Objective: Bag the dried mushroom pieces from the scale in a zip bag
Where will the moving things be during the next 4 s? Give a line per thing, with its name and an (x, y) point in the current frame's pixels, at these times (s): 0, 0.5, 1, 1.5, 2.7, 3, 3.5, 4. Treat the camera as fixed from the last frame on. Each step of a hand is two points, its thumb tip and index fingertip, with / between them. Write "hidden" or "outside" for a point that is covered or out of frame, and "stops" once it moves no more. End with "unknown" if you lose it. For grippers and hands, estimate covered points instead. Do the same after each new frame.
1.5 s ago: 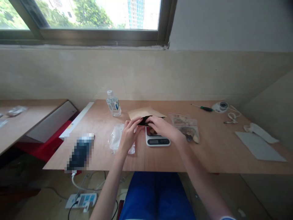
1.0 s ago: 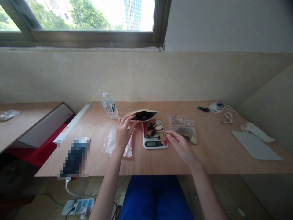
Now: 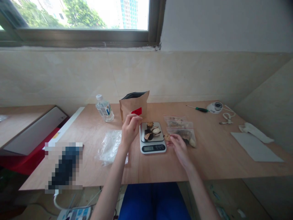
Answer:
clear zip bag with red seal: (116, 145) (116, 145) (116, 145) (116, 145) (116, 145) (116, 145) (118, 147) (122, 154)
crinkled clear zip bag: (108, 150) (108, 150) (108, 150) (108, 150) (108, 150) (108, 150) (108, 150) (110, 162)
black round dried mushroom piece: hidden (147, 131) (144, 130) (133, 133) (135, 132) stops
tan and dark dried mushroom slice: (167, 139) (168, 139) (166, 140) (159, 139) stops
left hand: (138, 120)/(141, 118) (146, 130)/(144, 132) (141, 128)/(141, 130) (130, 132)/(129, 133) (129, 148)/(129, 143) (126, 146)/(125, 141) (125, 150)/(125, 152) (130, 161)/(130, 162)
right hand: (171, 138)/(171, 136) (172, 140)/(172, 139) (170, 140)/(170, 139) (162, 142)/(161, 138) (180, 151)/(176, 151) (174, 150)/(170, 149) (162, 139)/(163, 137) (137, 163)/(135, 154)

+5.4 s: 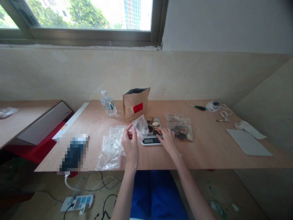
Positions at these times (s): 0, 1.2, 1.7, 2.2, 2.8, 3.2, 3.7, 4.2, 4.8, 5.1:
tan and dark dried mushroom slice: (157, 132) (138, 131) (139, 130) hidden hidden hidden hidden hidden hidden hidden
pale oval dried mushroom piece: (156, 123) (156, 123) (156, 123) (156, 123) (158, 121) (144, 124) (144, 124) (143, 123) (143, 124) (145, 125)
brown dried mushroom piece: (150, 119) (150, 119) (150, 119) (150, 119) (150, 119) (152, 120) (153, 121) (140, 124) hidden hidden
orange-brown dried mushroom slice: (150, 130) hidden (150, 129) (140, 131) (142, 132) (144, 132) (143, 131) (142, 131) (141, 132) (144, 133)
thin dark dried mushroom slice: hidden hidden hidden hidden hidden hidden hidden hidden (156, 118) (139, 132)
right hand: (158, 134)/(157, 130) (149, 128)/(146, 128) (149, 129)/(147, 129) (156, 119)/(152, 115) (157, 124)/(158, 118) (150, 117)/(148, 111) (152, 122)/(150, 119) (152, 117)/(148, 111) (157, 118)/(155, 116) (151, 120)/(146, 118)

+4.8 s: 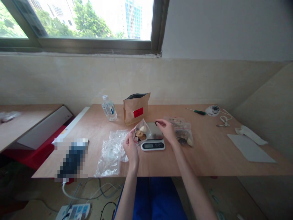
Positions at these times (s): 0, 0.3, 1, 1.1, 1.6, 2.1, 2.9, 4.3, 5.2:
clear zip bag with red seal: (141, 132) (143, 133) (146, 141) (149, 138) (153, 138) (154, 144) (153, 146) stops
pale oval dried mushroom piece: (143, 129) (145, 130) (153, 139) (158, 136) (162, 141) (160, 146) (159, 147) (161, 147) (161, 148)
thin dark dried mushroom slice: (157, 123) (139, 136) hidden hidden hidden hidden hidden hidden hidden
left hand: (132, 132)/(135, 128) (133, 131)/(138, 128) (138, 130)/(144, 134) (134, 129)/(146, 130) (141, 133)/(144, 132) (139, 135)/(141, 135) (140, 138)/(142, 138) (142, 139)/(142, 139) (144, 140)/(144, 141)
right hand: (157, 122)/(155, 121) (151, 125)/(147, 122) (154, 131)/(151, 132) (161, 126)/(157, 128) (167, 131)/(162, 130) (169, 135)/(164, 136) (168, 137)/(164, 139) (169, 137)/(166, 138) (166, 138)/(165, 139)

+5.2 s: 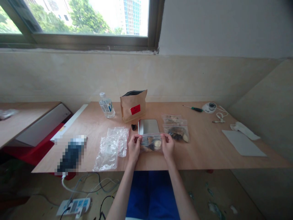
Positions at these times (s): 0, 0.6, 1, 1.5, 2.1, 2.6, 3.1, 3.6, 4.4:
left hand: (141, 136)/(141, 137) (142, 137)/(143, 136) (141, 137)/(141, 136) (142, 137)/(142, 137) (144, 138)/(145, 138) (145, 139)/(145, 138) (146, 140)/(146, 141) (146, 140)/(146, 138) (147, 143)/(147, 142)
right hand: (162, 135)/(161, 136) (158, 136)/(158, 135) (159, 137)/(158, 137) (159, 137)/(158, 137) (156, 139)/(155, 138) (155, 140)/(154, 139) (155, 141)/(154, 142) (158, 138)/(156, 133) (153, 140)/(151, 145)

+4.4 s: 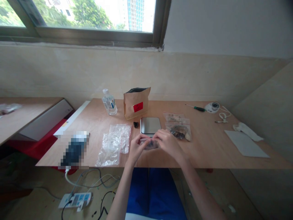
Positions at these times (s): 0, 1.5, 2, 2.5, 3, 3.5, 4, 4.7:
clear zip bag with red seal: (150, 143) (151, 145) (150, 143) (149, 143) (149, 144) (151, 144) (172, 138) (178, 129)
left hand: (150, 140)/(149, 139) (148, 140)/(149, 140) (149, 138)/(148, 138) (148, 139)/(148, 139) (150, 138)/(151, 139) (150, 139)/(150, 140) (144, 137)/(149, 139) (129, 111)/(128, 102)
right hand: (156, 137)/(154, 142) (153, 139)/(153, 141) (153, 138)/(153, 139) (153, 139)/(154, 140) (156, 137)/(154, 140) (157, 137)/(155, 140) (176, 130)/(173, 133) (174, 133)/(174, 125)

